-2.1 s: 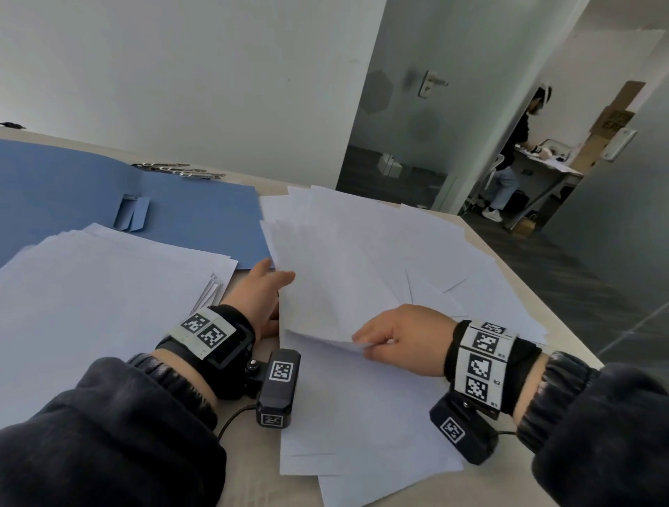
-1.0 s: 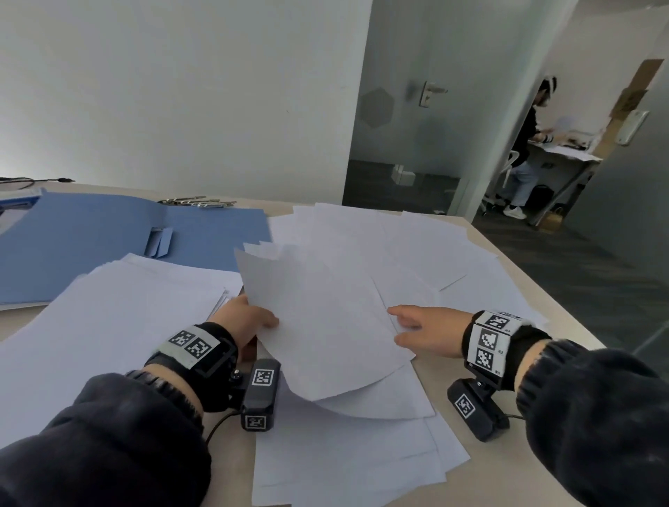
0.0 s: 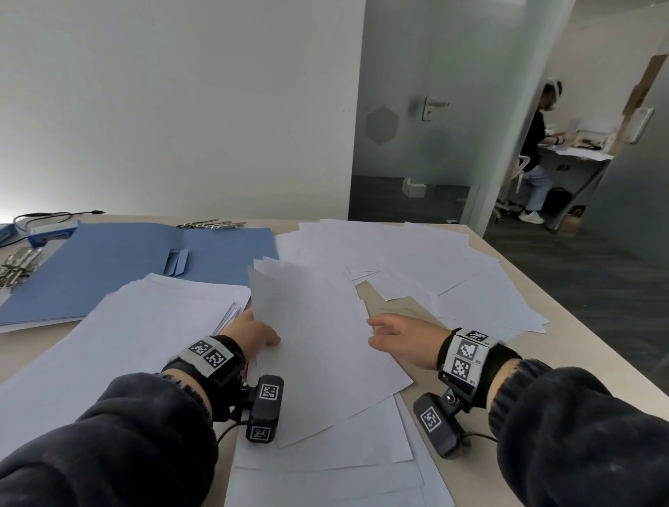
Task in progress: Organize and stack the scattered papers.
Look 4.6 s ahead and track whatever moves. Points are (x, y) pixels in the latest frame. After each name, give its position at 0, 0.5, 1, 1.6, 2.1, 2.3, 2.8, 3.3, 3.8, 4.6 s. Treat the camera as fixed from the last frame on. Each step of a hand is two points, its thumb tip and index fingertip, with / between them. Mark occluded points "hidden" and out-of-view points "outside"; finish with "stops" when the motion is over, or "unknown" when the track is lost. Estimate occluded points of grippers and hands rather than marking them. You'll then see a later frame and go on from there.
bunch of white paper sheets: (322, 361) (334, 308) (337, 310) (349, 230) (349, 264) (349, 279) (355, 271) (357, 261) (191, 338) (131, 349)
left hand: (280, 340)/(279, 323) (289, 296)/(295, 269) (295, 297)/(295, 283) (299, 218)/(295, 199) (297, 257)/(298, 247) (300, 265)/(302, 256) (308, 286)/(307, 267) (300, 302)/(306, 291) (105, 341)/(118, 320) (255, 307)/(263, 302)
right hand: (367, 340)/(367, 320) (383, 299)/(386, 288) (385, 301)/(381, 294) (397, 230)/(397, 215) (384, 266)/(384, 255) (376, 289)/(379, 286) (378, 295)/(379, 291) (368, 300)/(373, 295) (248, 332)/(249, 335) (317, 326)/(319, 335)

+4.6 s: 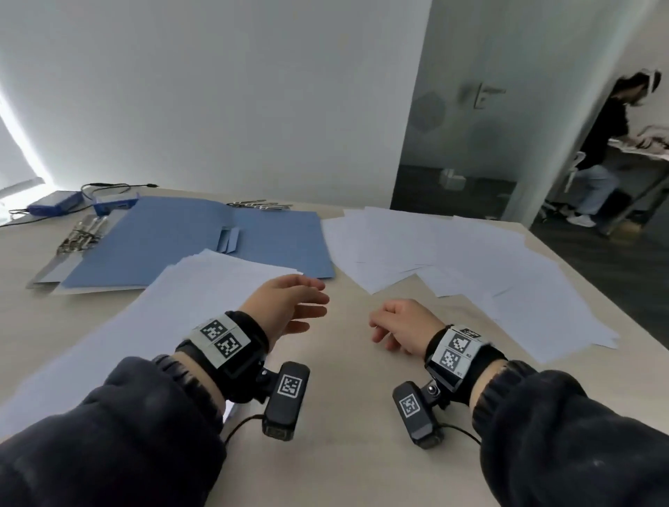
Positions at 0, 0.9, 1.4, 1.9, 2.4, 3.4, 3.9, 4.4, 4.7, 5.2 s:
bunch of white paper sheets: (465, 261) (421, 230) (408, 223) (416, 223) (419, 233) (379, 252) (389, 265) (388, 267) (388, 269) (378, 268)
left hand: (311, 292)/(319, 288) (357, 290)/(364, 289) (361, 291)/(369, 291) (362, 291)/(369, 292) (346, 266)/(348, 272) (330, 288)/(334, 270) (339, 299)/(339, 270) (338, 299)/(338, 271) (339, 298)/(339, 271) (341, 300)/(341, 281)
right hand: (369, 317)/(371, 326) (370, 289)/(375, 257) (367, 273)/(383, 244) (406, 249)/(404, 253) (404, 262)/(397, 268) (387, 313)/(369, 292) (437, 295)/(437, 273) (449, 311)/(442, 279) (469, 302)/(461, 280) (439, 280)/(441, 281)

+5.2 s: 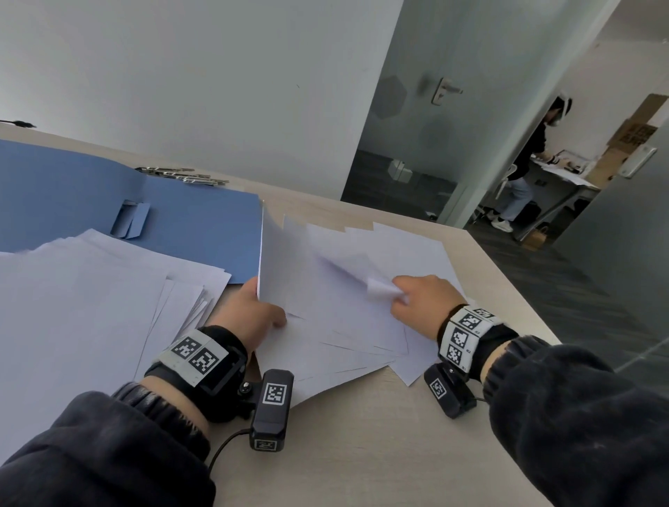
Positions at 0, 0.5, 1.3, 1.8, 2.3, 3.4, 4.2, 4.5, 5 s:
bunch of white paper sheets: (340, 298) (335, 298) (336, 285) (345, 299) (340, 300) (333, 310) (339, 311) (335, 307) (302, 268)
left hand: (285, 320)/(287, 294) (281, 318)/(286, 284) (272, 320)/(284, 290) (269, 318)/(283, 291) (270, 318)/(280, 292) (281, 322)/(288, 299) (275, 321)/(282, 298) (280, 316)/(284, 293) (260, 294)/(253, 260)
right hand: (400, 300)/(403, 302) (356, 327)/(355, 300) (428, 295)/(445, 287) (462, 296)/(466, 301) (428, 328)/(425, 321) (397, 290)/(404, 282) (437, 303)/(435, 290) (441, 327)/(431, 303) (420, 319)/(429, 299)

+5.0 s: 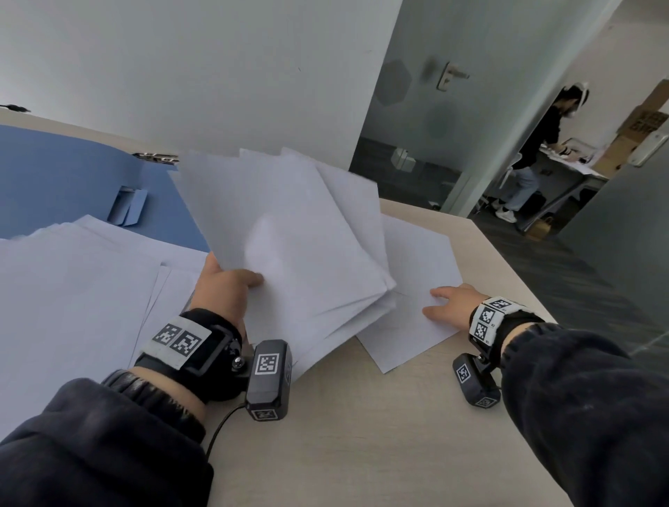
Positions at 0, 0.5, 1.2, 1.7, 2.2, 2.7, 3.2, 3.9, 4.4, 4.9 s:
bunch of white paper sheets: (303, 256) (326, 288) (386, 356) (385, 357) (382, 360) (382, 359) (379, 358) (383, 360) (384, 355) (384, 380)
left hand: (261, 282)/(252, 248) (284, 306)/(283, 274) (302, 306)/(278, 285) (320, 298)/(309, 304) unknown
right hand: (423, 309)/(433, 288) (419, 333)/(416, 306) (473, 344)/(479, 350) (449, 367)/(442, 333) (424, 375)/(425, 318) (422, 380)/(425, 324) (421, 381)/(423, 325) (423, 383)/(425, 327) (422, 382)/(424, 326) (415, 379)/(419, 322)

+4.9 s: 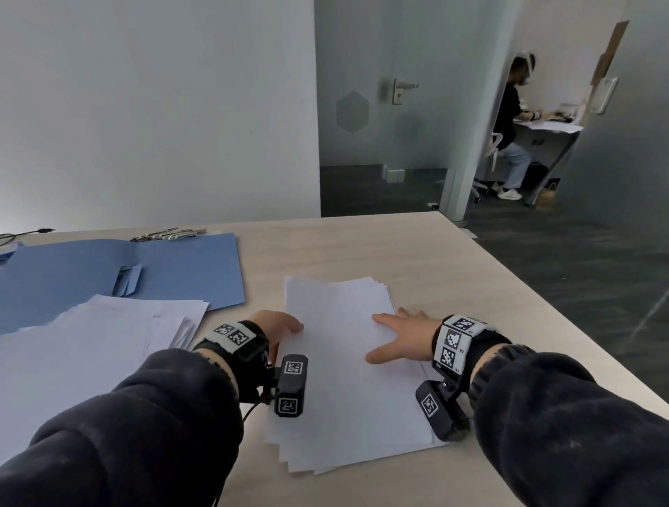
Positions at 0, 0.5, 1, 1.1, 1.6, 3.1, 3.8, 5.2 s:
bunch of white paper sheets: (347, 368) (342, 297) (330, 278) (332, 282) (340, 282) (64, 427) hidden hidden
thick stack of white paper: (78, 361) (78, 361) (78, 361) (78, 361) (78, 361) (78, 361) (116, 429) (224, 289)
left hand: (301, 329)/(290, 343) (284, 272)/(293, 253) (276, 290)/(277, 276) (285, 300)/(281, 285) (291, 300)/(286, 285) outside (36, 395)/(15, 415) (135, 304)/(128, 266)
right hand: (366, 359)/(374, 312) (387, 295)/(387, 284) (370, 287)/(373, 277) (366, 304)/(367, 288) (372, 307)/(367, 293) (136, 385)/(143, 393) (179, 355)/(186, 345) (272, 297)/(275, 282)

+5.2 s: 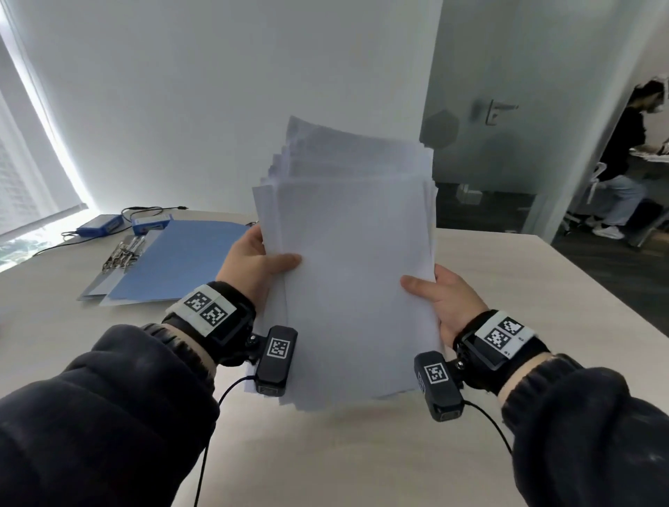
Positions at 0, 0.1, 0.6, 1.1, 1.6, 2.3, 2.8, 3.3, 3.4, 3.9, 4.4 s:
thick stack of white paper: (350, 270) (373, 240) (430, 261) (464, 259) (489, 270) (554, 347) (562, 363) (576, 369) (579, 369) (590, 371) (598, 375)
left hand: (300, 266)/(293, 236) (319, 243)/(309, 218) (373, 283)/(361, 263) (399, 281)/(387, 256) (426, 300)/(403, 271) (496, 347)/(480, 332) (503, 352)/(474, 333) (513, 357)/(490, 329) (516, 359)/(497, 331) (514, 352)/(494, 330) (524, 366)/(509, 344)
right hand: (400, 282)/(398, 271) (422, 264)/(423, 250) (461, 295)/(461, 283) (487, 287)/(488, 276) (492, 309)/(493, 305) (576, 343)/(573, 350) (623, 368)/(618, 385) (637, 375)/(632, 394) (641, 377)/(636, 392) (668, 384)/(660, 384) outside

